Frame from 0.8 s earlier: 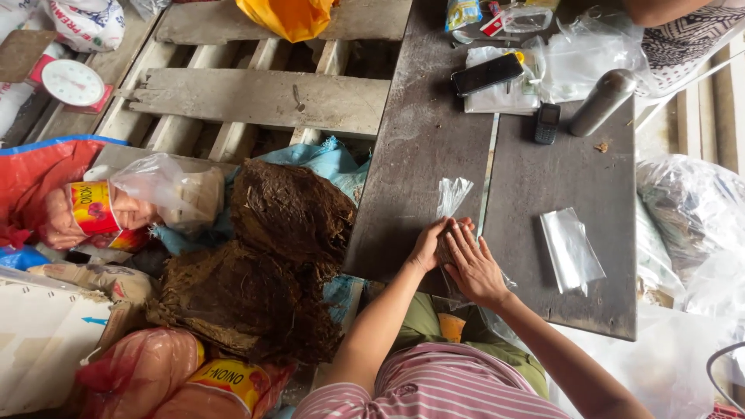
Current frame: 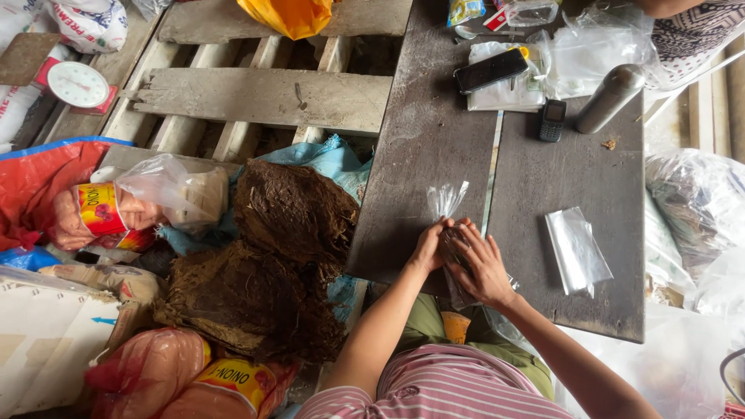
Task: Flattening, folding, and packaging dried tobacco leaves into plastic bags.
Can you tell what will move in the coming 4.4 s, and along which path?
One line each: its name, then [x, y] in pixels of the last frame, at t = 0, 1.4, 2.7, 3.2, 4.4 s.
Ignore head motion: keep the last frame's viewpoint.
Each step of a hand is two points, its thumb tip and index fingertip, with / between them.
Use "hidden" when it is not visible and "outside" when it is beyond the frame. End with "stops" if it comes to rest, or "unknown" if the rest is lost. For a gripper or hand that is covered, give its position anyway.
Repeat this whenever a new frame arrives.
clear plastic bag filled with tobacco: [454, 256] [482, 289] [483, 244] [487, 263] [508, 266]
left hand: [454, 211]/[463, 220] [480, 294]/[469, 297] [491, 226]/[489, 226] [506, 240]/[502, 235] [505, 264]/[501, 253]
right hand: [450, 268]/[450, 238] [518, 292]/[517, 305] [491, 237]/[494, 243] [512, 230]/[510, 249] [510, 250]/[510, 239]

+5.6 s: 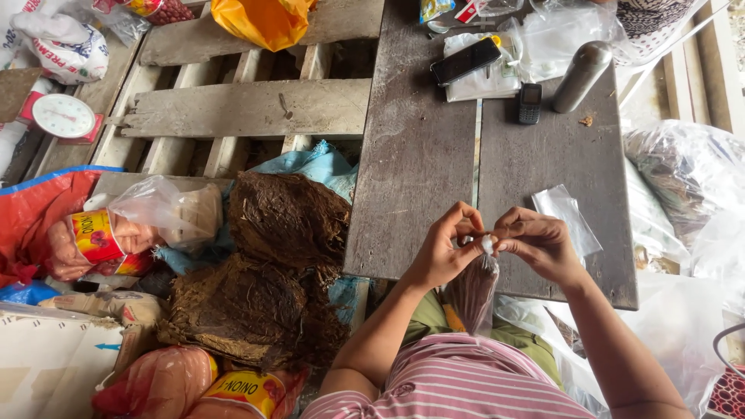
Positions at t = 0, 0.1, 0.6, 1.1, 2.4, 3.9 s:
clear plastic bag filled with tobacco: [475, 291] [479, 290] [447, 297] [450, 291] [459, 260] [454, 243]
left hand: [493, 242]/[482, 231] [491, 252]/[483, 232] [480, 258]/[476, 252] [486, 259]/[480, 254] [475, 263]/[476, 242] [498, 246]/[490, 246]
right hand: [492, 246]/[491, 241] [490, 249]/[492, 248] [485, 249]/[483, 251] [490, 248]/[488, 250] [493, 253]/[490, 247] [507, 237]/[505, 234]

